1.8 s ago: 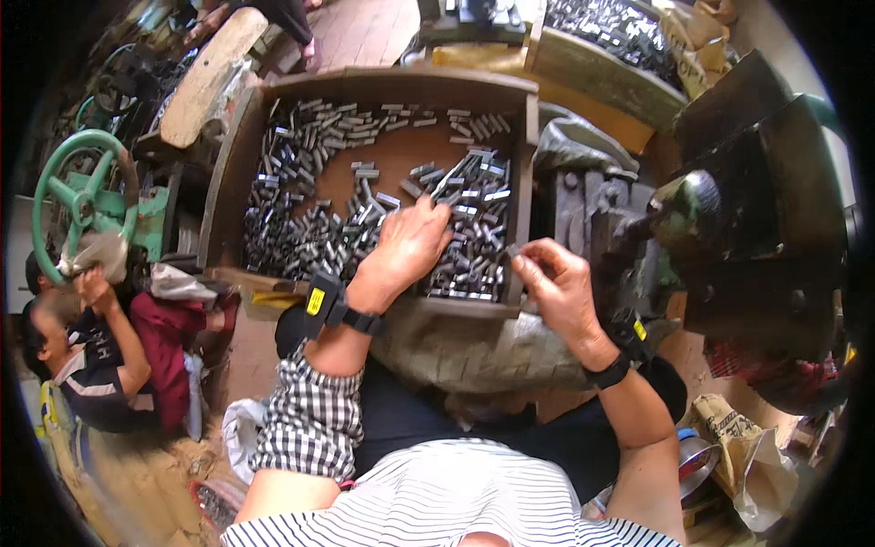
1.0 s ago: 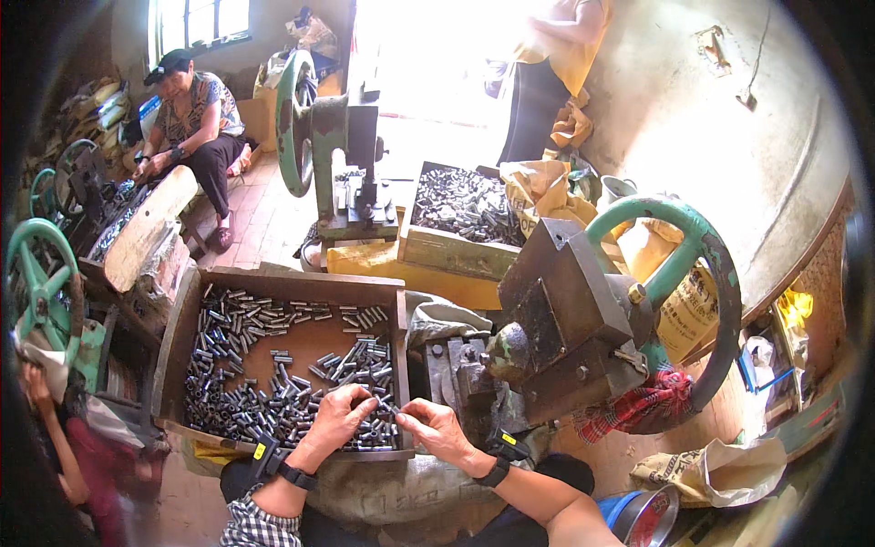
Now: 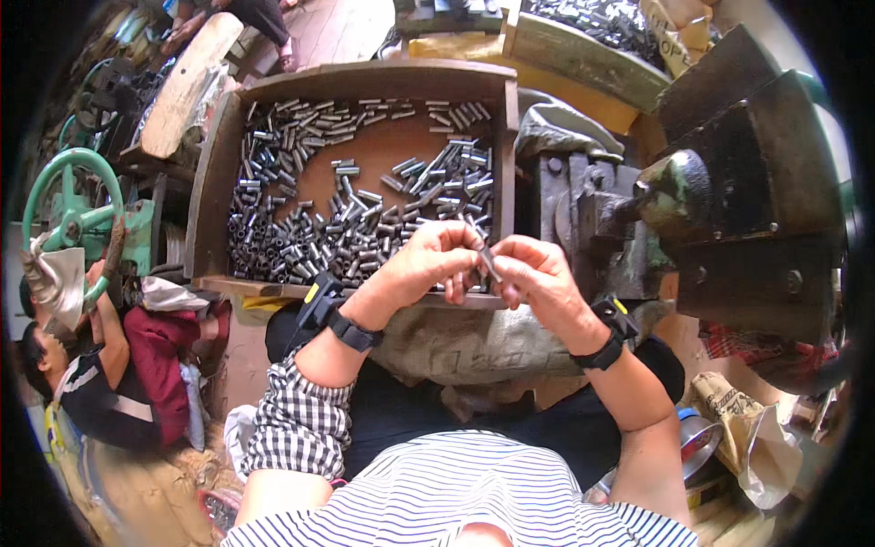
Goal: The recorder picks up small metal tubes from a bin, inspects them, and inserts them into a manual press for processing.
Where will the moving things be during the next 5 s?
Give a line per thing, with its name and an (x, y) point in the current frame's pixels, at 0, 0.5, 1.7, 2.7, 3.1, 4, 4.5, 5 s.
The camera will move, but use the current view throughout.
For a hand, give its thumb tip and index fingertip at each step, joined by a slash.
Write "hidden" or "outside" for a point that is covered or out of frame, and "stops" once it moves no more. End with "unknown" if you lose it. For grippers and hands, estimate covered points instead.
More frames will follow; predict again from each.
small metal tube: (488, 261) (485, 256) (490, 297) (485, 278) (487, 273) (484, 258) stops
left hand: (480, 258)/(484, 256) (463, 240)/(473, 238) (487, 298)/(488, 273) (483, 290)/(479, 279) (480, 266)/(475, 263) (468, 247)/(466, 245) (470, 249)/(475, 244) (473, 251)/(475, 249)
right hand: (500, 261)/(489, 263) (502, 260)/(498, 265) (505, 282)/(503, 270) (498, 284)/(500, 282) (500, 263)/(501, 265) (499, 259)/(495, 262) (505, 252)/(501, 250) (503, 255)/(500, 252)

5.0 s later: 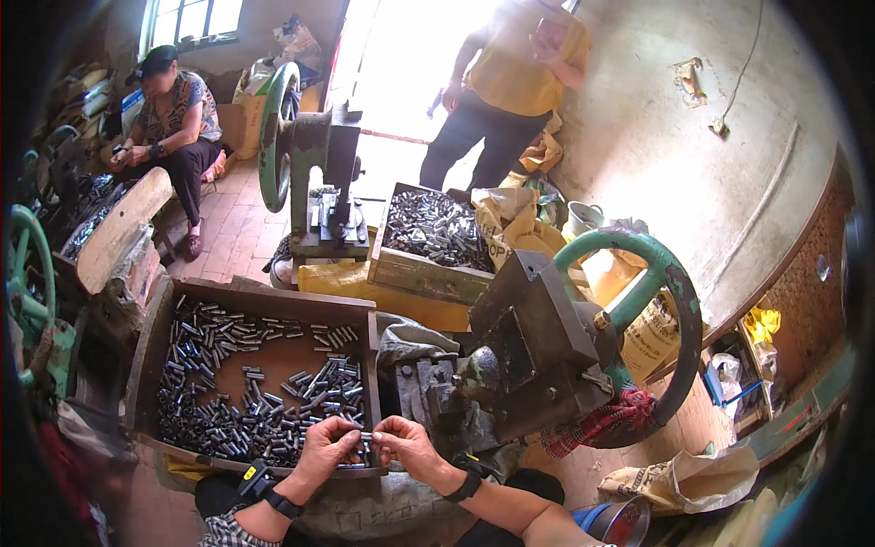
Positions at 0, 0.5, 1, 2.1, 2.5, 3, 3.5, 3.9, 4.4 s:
small metal tube: (366, 436) (366, 436) (368, 437) (370, 442) (371, 445) (280, 390) hidden hidden hidden
left hand: (356, 434)/(357, 433) (355, 432)/(357, 431) (360, 437)/(361, 436) (366, 443)/(367, 434) (374, 452)/(382, 432) (287, 390)/(288, 385) (309, 414)/(298, 411) (306, 419)/(296, 413) (310, 412)/(299, 408)
right hand: (378, 434)/(375, 433) (379, 433)/(376, 431) (380, 434)/(376, 433) (379, 438)/(377, 436) (376, 443)/(374, 443) (361, 398)/(358, 391) (361, 425)/(368, 415) (365, 452)/(373, 444) (363, 456)/(369, 447)

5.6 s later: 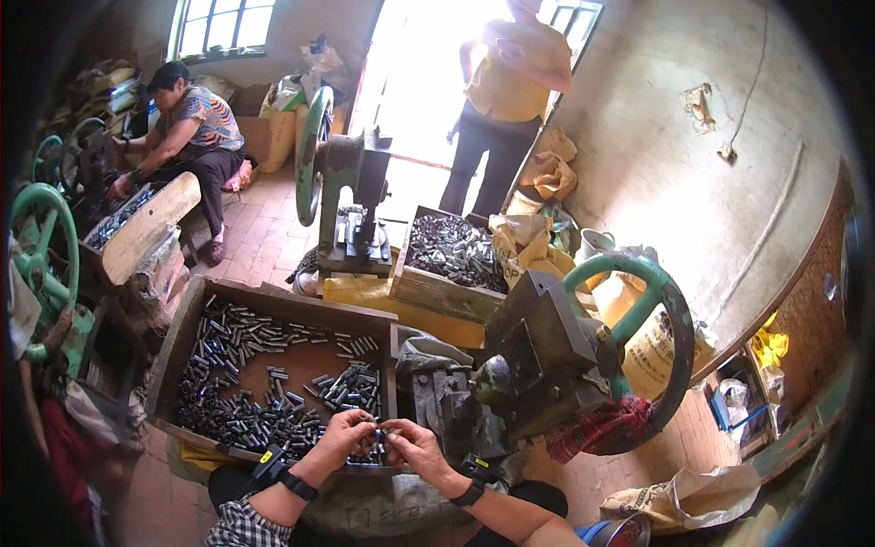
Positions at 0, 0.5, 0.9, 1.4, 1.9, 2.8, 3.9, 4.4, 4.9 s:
small metal tube: hidden hidden hidden hidden hidden (356, 423) hidden (310, 402) hidden
small metal tube: (380, 431) (382, 432) (382, 432) (382, 434) (382, 434) (381, 434) (388, 453) (317, 402) (329, 407)
left hand: (372, 426)/(374, 424) (375, 425)/(379, 425) (374, 423)/(377, 426) (375, 425)/(377, 428) (376, 426)/(377, 429) (367, 426)/(374, 426) (381, 461)/(390, 441) (320, 407)/(322, 402) (329, 424)/(327, 417)
right hand: (390, 435)/(383, 426) (393, 433)/(389, 431) (395, 431)/(389, 430) (394, 432)/(389, 431) (393, 433)/(392, 431) (393, 432)/(395, 433) (395, 444)/(385, 430) (355, 405)/(356, 398) (361, 410)/(359, 403)

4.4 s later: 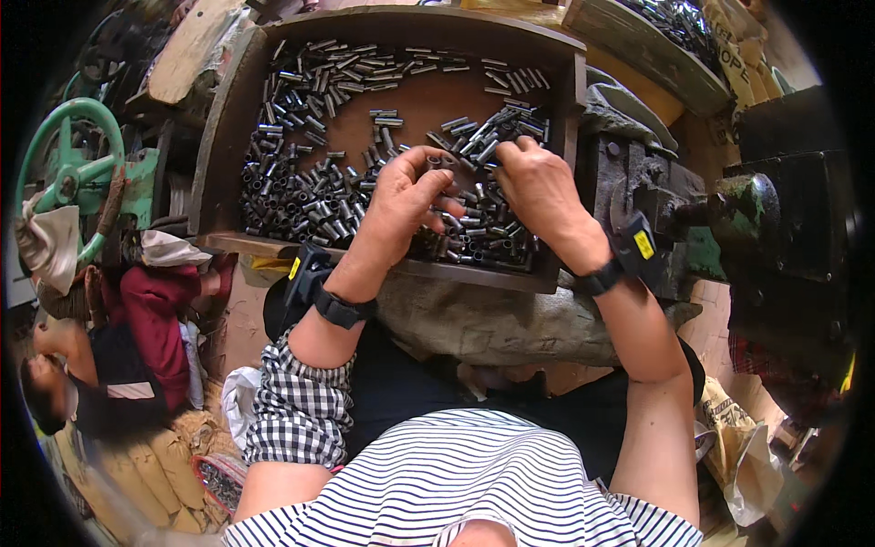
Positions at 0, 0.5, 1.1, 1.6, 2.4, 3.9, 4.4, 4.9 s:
small metal tube: (433, 163) hidden hidden (473, 197) (473, 197) hidden hidden hidden
small metal tube: (446, 163) (464, 171) (486, 182) (488, 191) (490, 192) hidden hidden hidden
small metal tube: hidden hidden (534, 192) (536, 216) (532, 216) (530, 211) (541, 206) (544, 206)
left hand: (449, 172)/(454, 162) (461, 194)/(459, 184) (505, 193)/(498, 187) (515, 207)/(511, 198) (514, 201)/(515, 203) (510, 187)/(512, 196) (530, 189)/(531, 189) (534, 192)/(536, 193)
right hand: (506, 170)/(508, 159) (513, 177)/(510, 165) (538, 188)/(542, 186) (562, 214)/(561, 212) stops

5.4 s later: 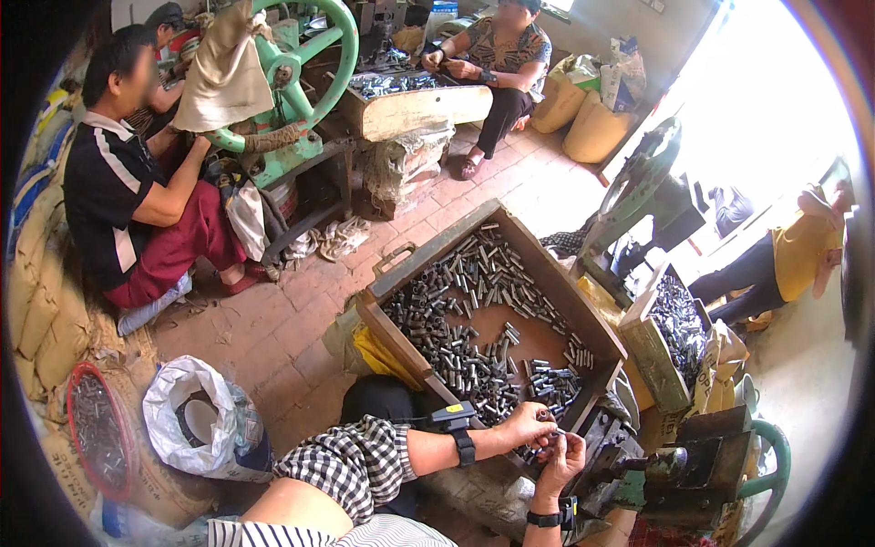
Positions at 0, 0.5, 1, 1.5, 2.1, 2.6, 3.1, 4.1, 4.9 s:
small metal tube: hidden hidden hidden hidden (588, 424) (594, 437) (597, 442) (595, 450) hidden
small metal tube: (558, 432) (558, 434) (547, 425) (543, 424) (595, 439) (599, 452) (599, 455) hidden hidden
green press handwheel with red cloth tied on: (751, 488) (751, 488) (751, 488) (743, 513) (738, 499) (745, 503) (740, 500) (738, 502) (736, 511)
left hand: (556, 425)/(554, 427) (555, 427)/(553, 428) (546, 421)/(545, 419) (540, 422)/(541, 417) (593, 435)/(590, 432) (597, 449)/(595, 449) (601, 454)/(598, 449) (598, 453)/(597, 449) (594, 453)/(596, 449)
right hand: (563, 436)/(565, 437) (563, 437)/(563, 439) (562, 454)/(565, 448) outside outside unknown

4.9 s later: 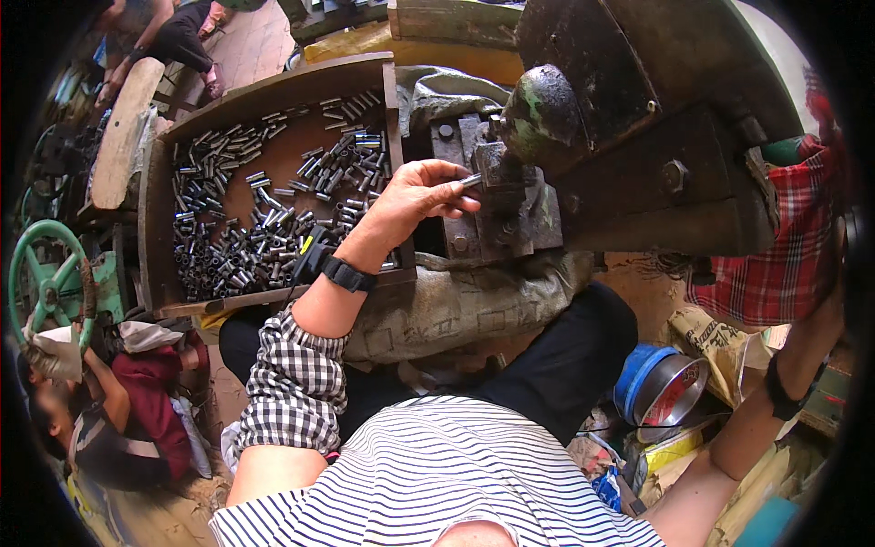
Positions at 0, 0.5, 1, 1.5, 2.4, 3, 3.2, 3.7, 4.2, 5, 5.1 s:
small metal tube: hidden hidden hidden hidden (382, 219) (383, 232) (381, 244) (382, 222) (383, 229) (362, 218) (320, 209)
green press handwheel with red cloth tied on: (786, 157) (780, 142) (753, 107) (753, 107) (753, 107) (753, 107) (753, 107) hidden hidden hidden hidden
left hand: (460, 185)/(469, 174) (474, 174)/(471, 171) (333, 219)/(330, 199) (337, 239)/(328, 234) (339, 239)/(325, 232) (364, 217)/(363, 209) (359, 231)/(356, 226) (359, 223)/(371, 212) (366, 232)/(373, 219) (353, 235)/(350, 211) (323, 217)/(325, 202)
right hand: (827, 257)/(837, 225) (761, 285)/(773, 262) (802, 293)/(822, 287) (366, 193)/(361, 189) (385, 226)/(392, 219) (395, 236)/(394, 228) (391, 242)/(390, 237) (400, 217)/(399, 211) (401, 220)/(400, 217) (360, 219)/(361, 204) (352, 189)/(353, 179)

